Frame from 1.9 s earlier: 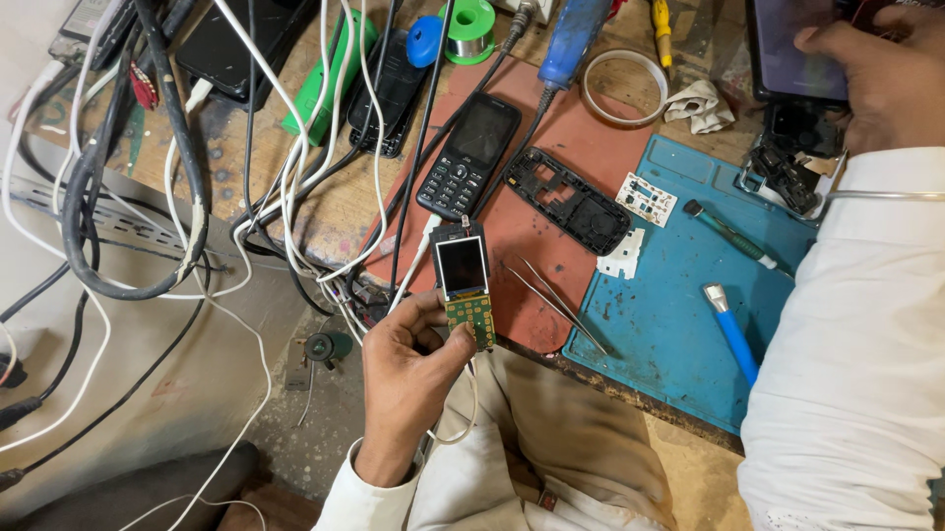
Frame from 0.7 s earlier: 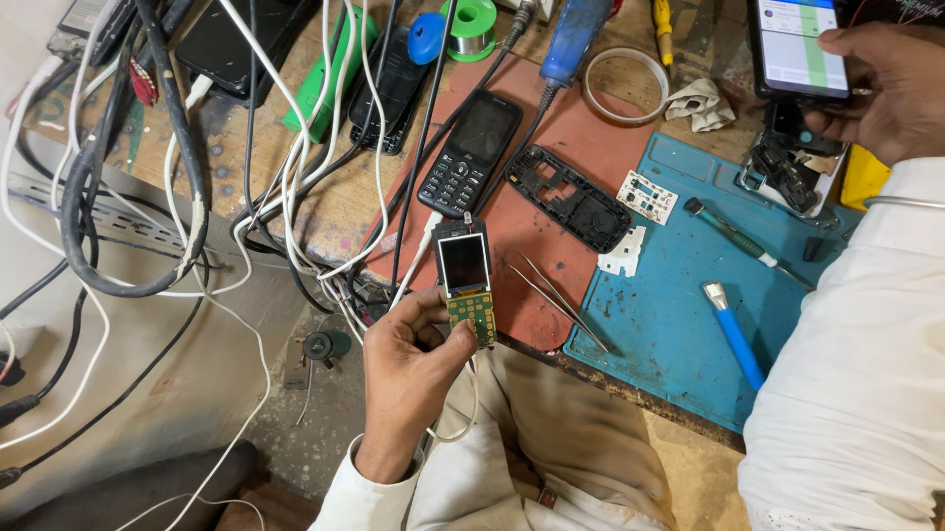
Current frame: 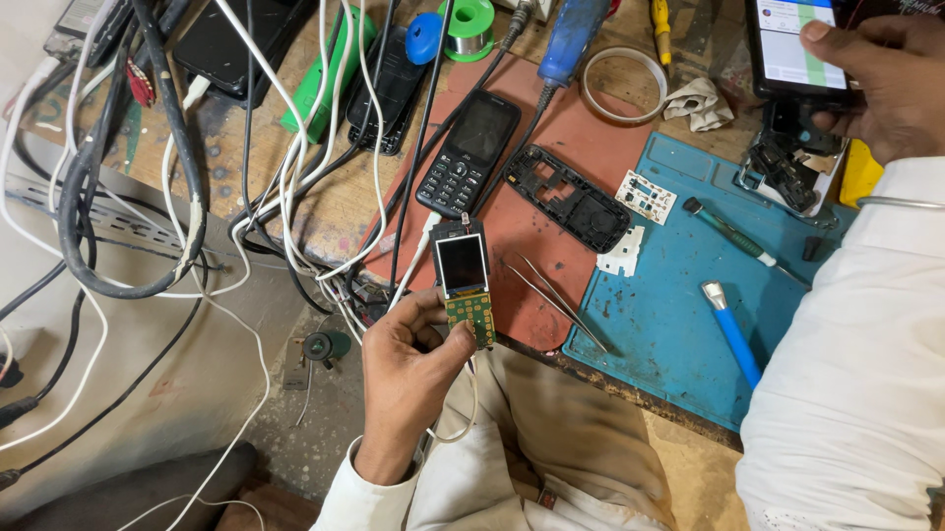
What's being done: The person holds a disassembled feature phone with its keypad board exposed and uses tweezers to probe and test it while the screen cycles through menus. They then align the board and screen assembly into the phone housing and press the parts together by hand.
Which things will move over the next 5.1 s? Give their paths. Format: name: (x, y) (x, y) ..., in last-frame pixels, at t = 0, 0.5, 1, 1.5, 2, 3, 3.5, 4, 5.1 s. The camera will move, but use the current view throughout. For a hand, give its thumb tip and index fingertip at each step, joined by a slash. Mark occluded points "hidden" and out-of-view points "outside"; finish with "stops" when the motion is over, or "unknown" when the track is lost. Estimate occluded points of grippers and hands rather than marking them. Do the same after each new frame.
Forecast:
right hand: (808, 46)/(824, 41) (802, 50)/(838, 24) (808, 44)/(833, 26) (808, 42)/(828, 25) (916, 6)/(864, 11) (921, 8)/(863, 14) (930, 23)/(864, 20) (924, 12)/(870, 7) (927, 13)/(862, 15)

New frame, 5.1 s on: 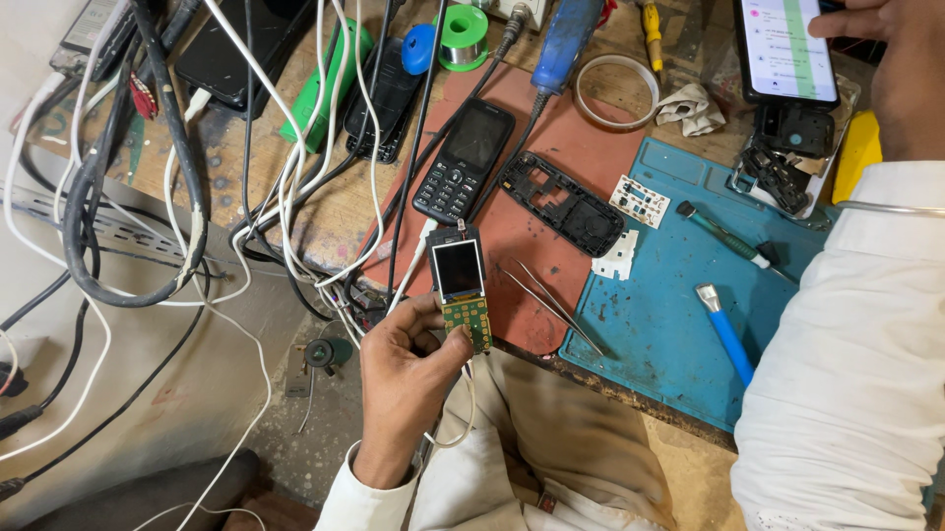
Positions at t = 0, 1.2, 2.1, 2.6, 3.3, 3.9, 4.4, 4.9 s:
right hand: (912, 17)/(849, 19) (903, 2)/(844, 14) (920, 14)/(864, 29) (896, 4)/(851, 20) (925, 18)/(870, 39) (929, 10)/(873, 38) (927, 3)/(869, 32) outside/(852, 14)

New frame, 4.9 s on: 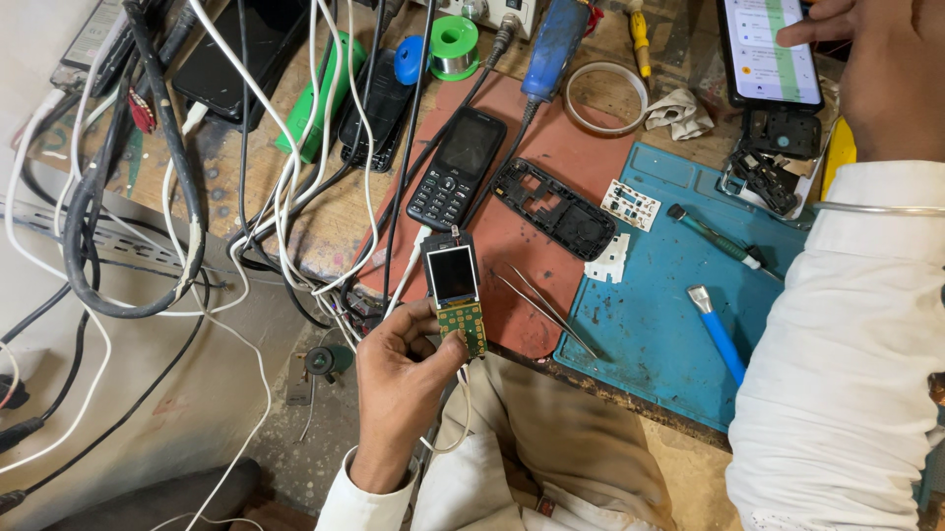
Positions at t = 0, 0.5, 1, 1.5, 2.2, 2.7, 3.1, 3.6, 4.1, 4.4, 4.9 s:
metal tweezers: (551, 313) (551, 313) (551, 313) (551, 313) (551, 313) (551, 313) (551, 313) (545, 306) (516, 350) stops
right hand: outside/(833, 18) (862, 5)/(827, 13) (737, 55)/(810, 2) (735, 56)/outside (808, 47)/(857, 16) (824, 43)/(881, 5) unknown

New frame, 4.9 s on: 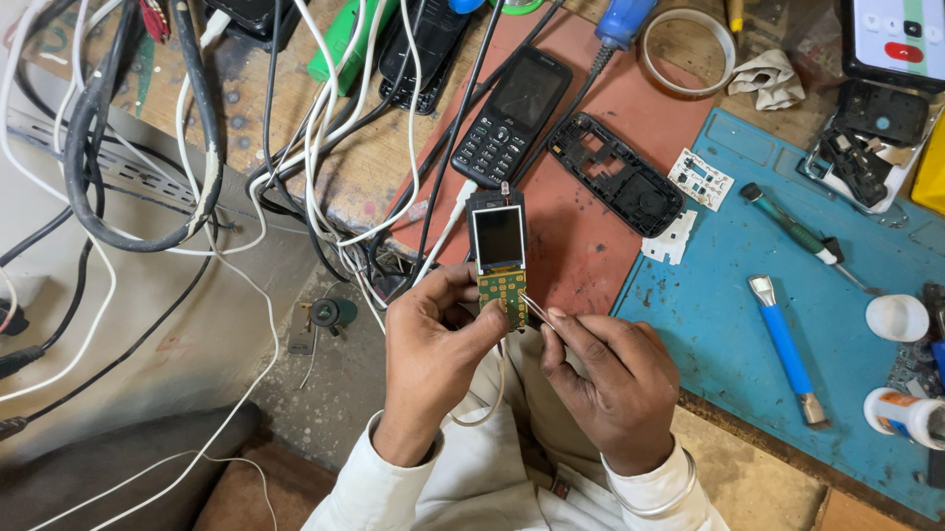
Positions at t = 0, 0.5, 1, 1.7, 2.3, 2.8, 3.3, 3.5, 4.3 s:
metal tweezers: (558, 330) (563, 333) (559, 331) (560, 331) (559, 331) (563, 332) (597, 272) stops
right hand: (546, 336)/(556, 309) (556, 336)/(568, 312) (550, 334)/(559, 310) (551, 334)/(559, 309) (553, 332)/(562, 309) (556, 331)/(567, 308) (590, 297)/(613, 259) (555, 357)/(572, 331) (501, 359)/(494, 345)

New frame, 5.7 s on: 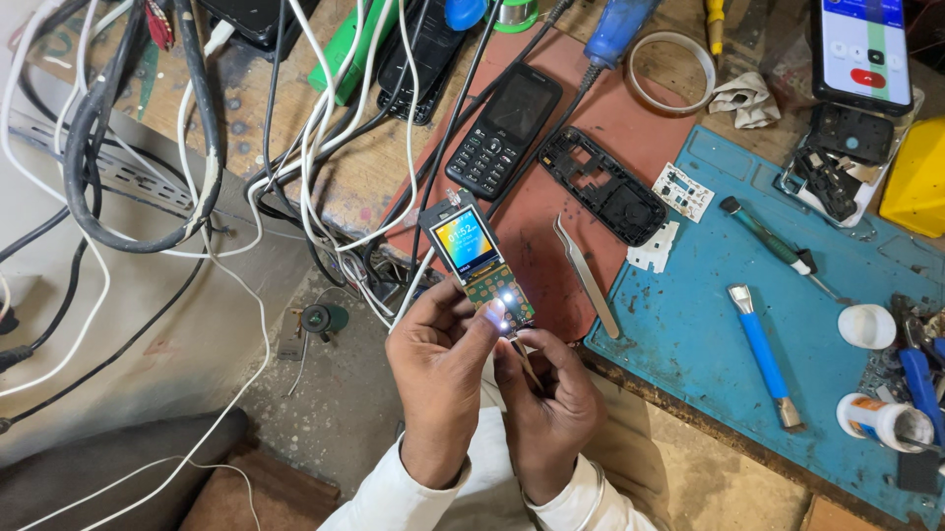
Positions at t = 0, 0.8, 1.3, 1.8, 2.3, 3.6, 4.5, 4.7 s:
phone circuit board with screen: (478, 265) (468, 276) (505, 296) (505, 261) (507, 261) (522, 266) (560, 269) (545, 281)
metal tweezers: (588, 277) (588, 277) (586, 278) (643, 282) (633, 318) (589, 340) (695, 346) (681, 362)
white charging cable: (529, 369) (516, 443) stops
left hand: (492, 308)/(482, 275) (481, 314)/(475, 285) (509, 332)/(507, 301) (511, 301)/(502, 269) (515, 299)/(507, 268) (503, 284)/(510, 264) (526, 302)/(517, 264) (533, 306)/(532, 270)
right hand: (503, 352)/(522, 334) (514, 392)/(501, 373) (576, 285)/(599, 265) (637, 313)/(639, 282) (601, 317)/(619, 292) (529, 343)/(569, 320) (639, 316)/(655, 310) (628, 332)/(642, 322)

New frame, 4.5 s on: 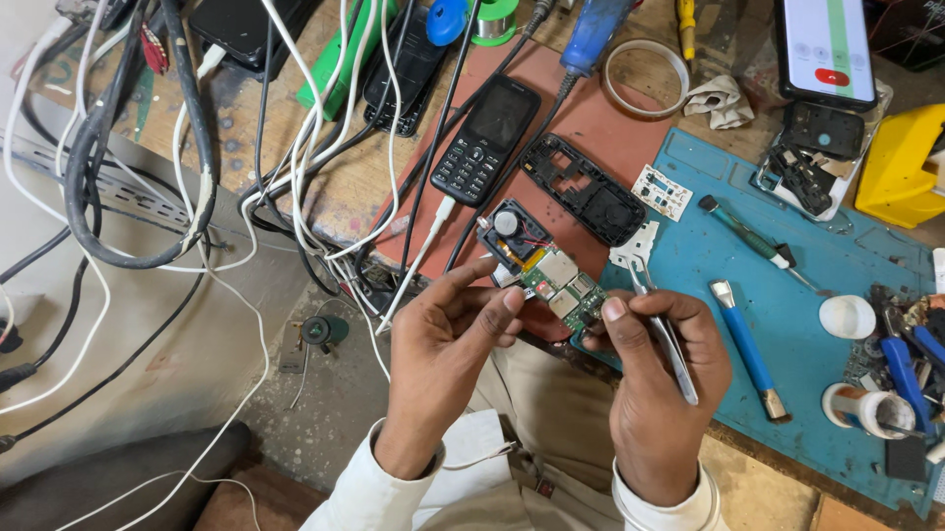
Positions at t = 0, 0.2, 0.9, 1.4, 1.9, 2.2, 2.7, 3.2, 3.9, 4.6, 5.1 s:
phone circuit board with screen: (542, 267) (527, 278) (548, 319) (600, 350) (725, 343) (729, 355) (656, 349) (649, 323) (690, 318) (690, 328) (692, 326)
metal tweezers: (664, 332) (650, 347) (685, 285) stops
black phone housing: (583, 189) (583, 189) (583, 189) (583, 189) (605, 205) (621, 196) (531, 310) (546, 340) stops
left hand: (510, 300)/(502, 264) (516, 303)/(516, 269) (526, 342)/(529, 308) (576, 356)/(580, 308) (574, 219)/(635, 162) (600, 234)/(648, 154) (543, 291)/(550, 251) (513, 322)/(543, 249) (595, 407)/(588, 378) (593, 399)/(585, 374) (601, 408)/(590, 384)
right hand: (620, 309)/(635, 303) (609, 325)/(623, 316) (668, 332)/(645, 313) (645, 380)/(609, 355) (750, 395)/(703, 329) (740, 408)/(693, 332) (667, 362)/(672, 317) (652, 341)/(683, 285) (689, 331)/(781, 254) (688, 346)/(791, 275) (692, 339)/(784, 264)

